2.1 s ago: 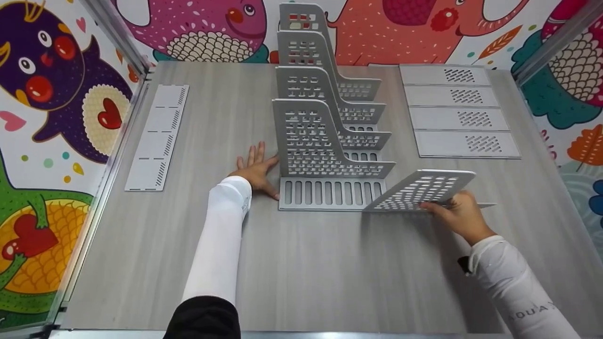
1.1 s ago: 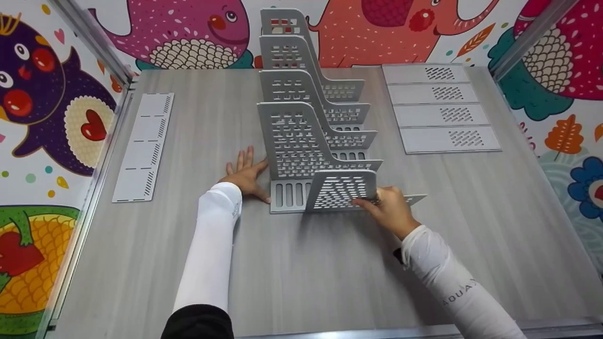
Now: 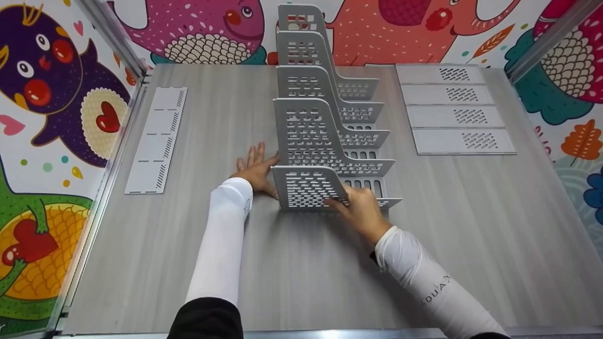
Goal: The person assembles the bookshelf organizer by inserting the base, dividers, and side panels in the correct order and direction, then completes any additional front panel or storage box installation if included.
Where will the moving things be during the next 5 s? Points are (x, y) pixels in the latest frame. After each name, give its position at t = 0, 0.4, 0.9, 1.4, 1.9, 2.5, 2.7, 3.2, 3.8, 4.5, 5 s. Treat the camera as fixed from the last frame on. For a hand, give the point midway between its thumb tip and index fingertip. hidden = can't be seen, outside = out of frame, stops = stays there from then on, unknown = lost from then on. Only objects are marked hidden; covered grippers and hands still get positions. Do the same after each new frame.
gray perforated L-shaped side panel: (315, 191) (315, 188) (318, 187) (318, 187) (318, 187) (313, 192) (300, 193) (288, 192) (315, 192) (359, 187) (385, 186)
gray file organizer frame with dividers: (326, 126) (326, 126) (326, 126) (326, 126) (326, 126) (321, 123) (310, 123) (302, 121) (322, 121) (360, 116) (379, 119)
left hand: (279, 180) (279, 179) (280, 180) (274, 138) (325, 105) (297, 141) (265, 144) (226, 144) (240, 136) (275, 151) (294, 157)
right hand: (327, 201) (332, 196) (415, 197) (435, 201) (436, 203) unknown

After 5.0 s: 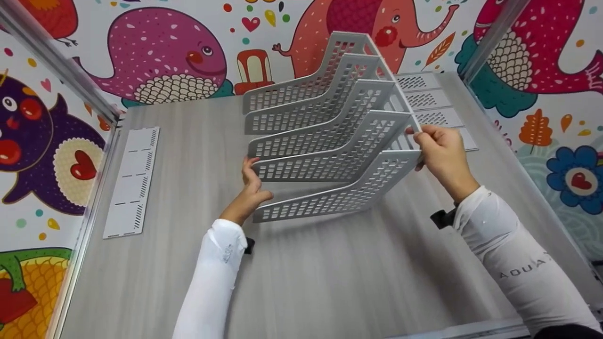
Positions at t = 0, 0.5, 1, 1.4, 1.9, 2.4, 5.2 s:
gray perforated L-shaped side panel: (358, 197) (373, 194) (375, 195) (375, 195) (375, 195) (375, 195) (416, 186)
gray file organizer frame with dividers: (341, 135) (358, 133) (356, 132) (356, 132) (356, 132) (356, 132) (388, 130)
wide gray grooved panel with vents: (424, 110) (424, 110) (424, 110) (424, 110) (424, 110) (445, 144) hidden
left hand: (264, 181) (295, 181) stops
right hand: (412, 137) (419, 134) (442, 148) (429, 172) (417, 177) (422, 192) (353, 202)

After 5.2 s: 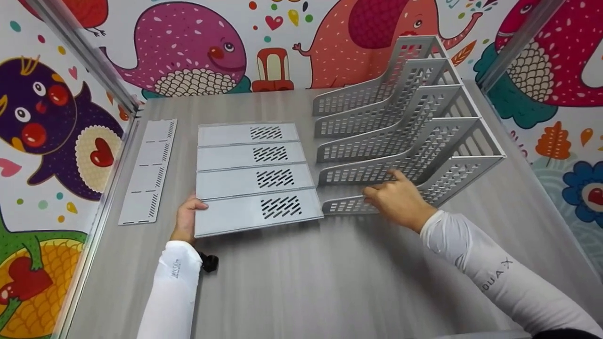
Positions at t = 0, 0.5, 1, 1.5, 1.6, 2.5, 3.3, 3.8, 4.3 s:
right hand: (367, 204) (377, 201) (378, 195) (372, 197) (372, 197) (366, 200) (339, 171) (337, 173) (334, 175)

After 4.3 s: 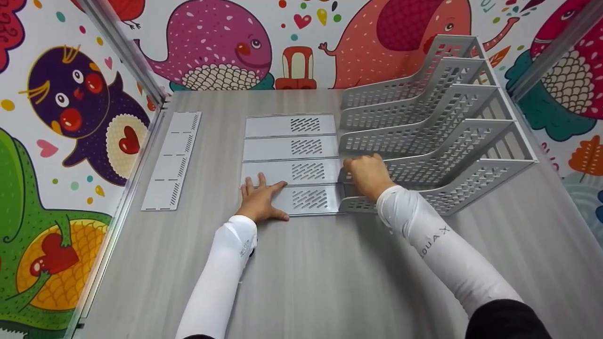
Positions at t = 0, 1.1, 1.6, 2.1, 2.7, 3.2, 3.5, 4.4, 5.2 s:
gray perforated L-shaped side panel: (450, 196) (437, 195) stops
right hand: (353, 177) (324, 186) (348, 210) (352, 208) stops

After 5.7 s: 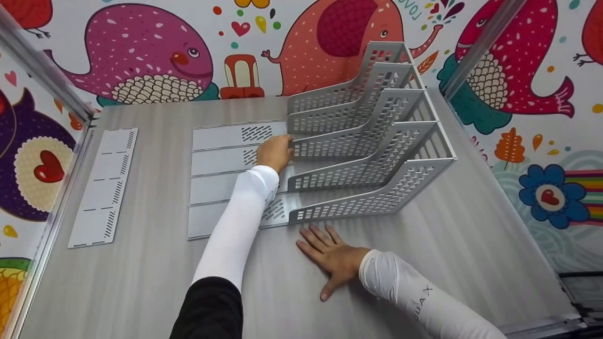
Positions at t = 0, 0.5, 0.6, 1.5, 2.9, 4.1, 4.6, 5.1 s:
left hand: (292, 150) (291, 152) (291, 152) (285, 153) (268, 123) (285, 133) stops

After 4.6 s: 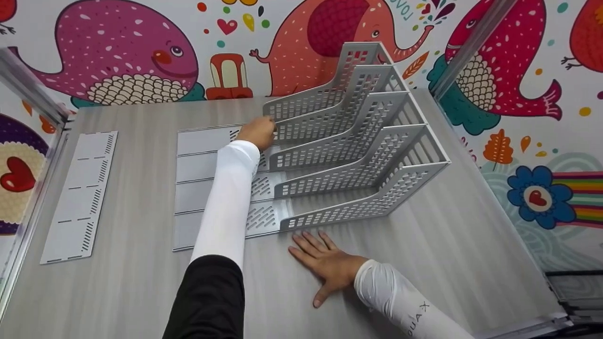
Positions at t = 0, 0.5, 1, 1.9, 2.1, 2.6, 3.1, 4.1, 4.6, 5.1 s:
left hand: (274, 138) (274, 139) (262, 128) (268, 117) (270, 118) (271, 114) (271, 116) (269, 115) (270, 118) (259, 124)

